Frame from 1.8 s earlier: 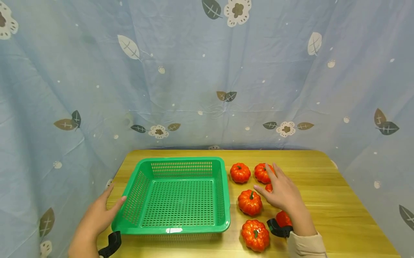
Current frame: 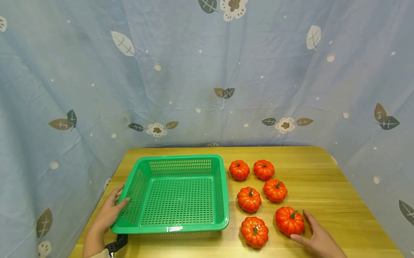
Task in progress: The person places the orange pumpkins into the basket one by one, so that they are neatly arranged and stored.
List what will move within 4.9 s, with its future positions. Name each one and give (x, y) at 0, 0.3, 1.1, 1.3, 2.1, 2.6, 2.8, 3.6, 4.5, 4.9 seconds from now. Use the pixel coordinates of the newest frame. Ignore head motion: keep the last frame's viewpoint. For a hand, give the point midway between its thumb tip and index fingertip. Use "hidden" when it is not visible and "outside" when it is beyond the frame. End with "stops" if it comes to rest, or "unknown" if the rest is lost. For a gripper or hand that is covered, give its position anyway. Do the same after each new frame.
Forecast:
orange pumpkin: (290, 221) (290, 221) (289, 219) (297, 215) (279, 165) (234, 145) (215, 142) (163, 156) (152, 181) (153, 184)
right hand: (297, 222) (293, 225) (291, 218) (299, 213) (281, 164) (233, 144) (214, 140) (161, 155) (150, 182) (150, 184)

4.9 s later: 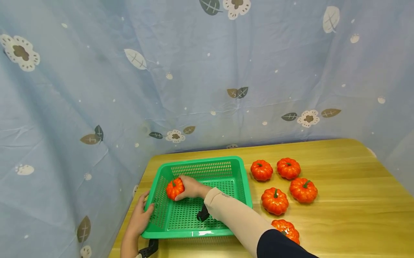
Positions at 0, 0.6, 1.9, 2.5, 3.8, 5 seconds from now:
right hand: (173, 189) (175, 189) (178, 168) (212, 147) (312, 171) (306, 189)

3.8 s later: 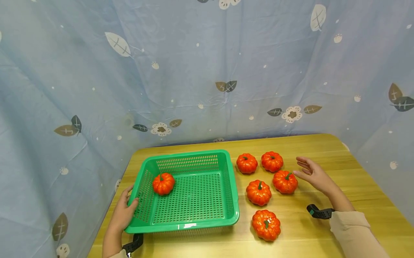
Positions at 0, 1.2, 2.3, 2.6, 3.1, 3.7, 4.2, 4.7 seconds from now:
orange pumpkin: (285, 182) (284, 181) (290, 181) (296, 171) (270, 147) (220, 141) (190, 151) (181, 169)
right hand: (294, 164) (287, 181) (293, 180) (299, 172) (274, 147) (223, 140) (191, 149) (181, 166)

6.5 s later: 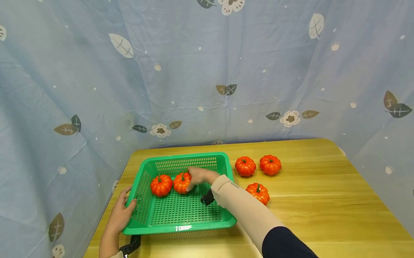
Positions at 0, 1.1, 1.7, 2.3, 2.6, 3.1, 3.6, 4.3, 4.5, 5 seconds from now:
orange pumpkin: (270, 165) (270, 165) (270, 165) (270, 165) (270, 165) (269, 163) (270, 159) (249, 140) (236, 141) (205, 156)
right hand: (184, 179) (206, 145) (276, 142) (276, 158) (271, 159) (267, 162) (267, 157) (245, 140) (232, 141) (201, 156)

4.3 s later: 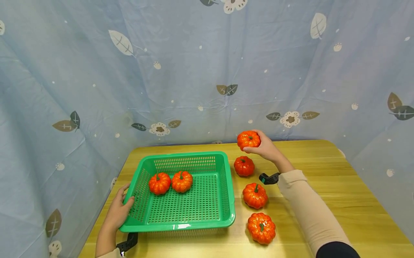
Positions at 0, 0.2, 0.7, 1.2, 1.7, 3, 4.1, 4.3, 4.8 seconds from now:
orange pumpkin: (248, 140) (235, 141) (204, 155) (202, 174) (206, 185) (208, 188) (213, 192) stops
left hand: (129, 189) (129, 189) (129, 188) (130, 196) (132, 202) stops
right hand: (245, 140) (231, 141) (200, 156) (198, 172) (200, 181) (204, 184) (205, 173) (212, 163) (252, 162)

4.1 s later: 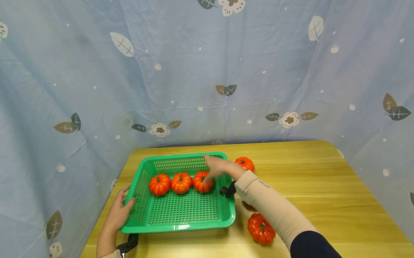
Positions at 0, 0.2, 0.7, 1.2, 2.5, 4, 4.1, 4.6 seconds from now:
orange pumpkin: (261, 229) (261, 229) (261, 229) (261, 229) (261, 229) (230, 177) (220, 175) (182, 174)
right hand: (200, 168) (207, 157) (244, 157) (274, 192) (259, 228) (227, 176) (216, 174) (179, 173)

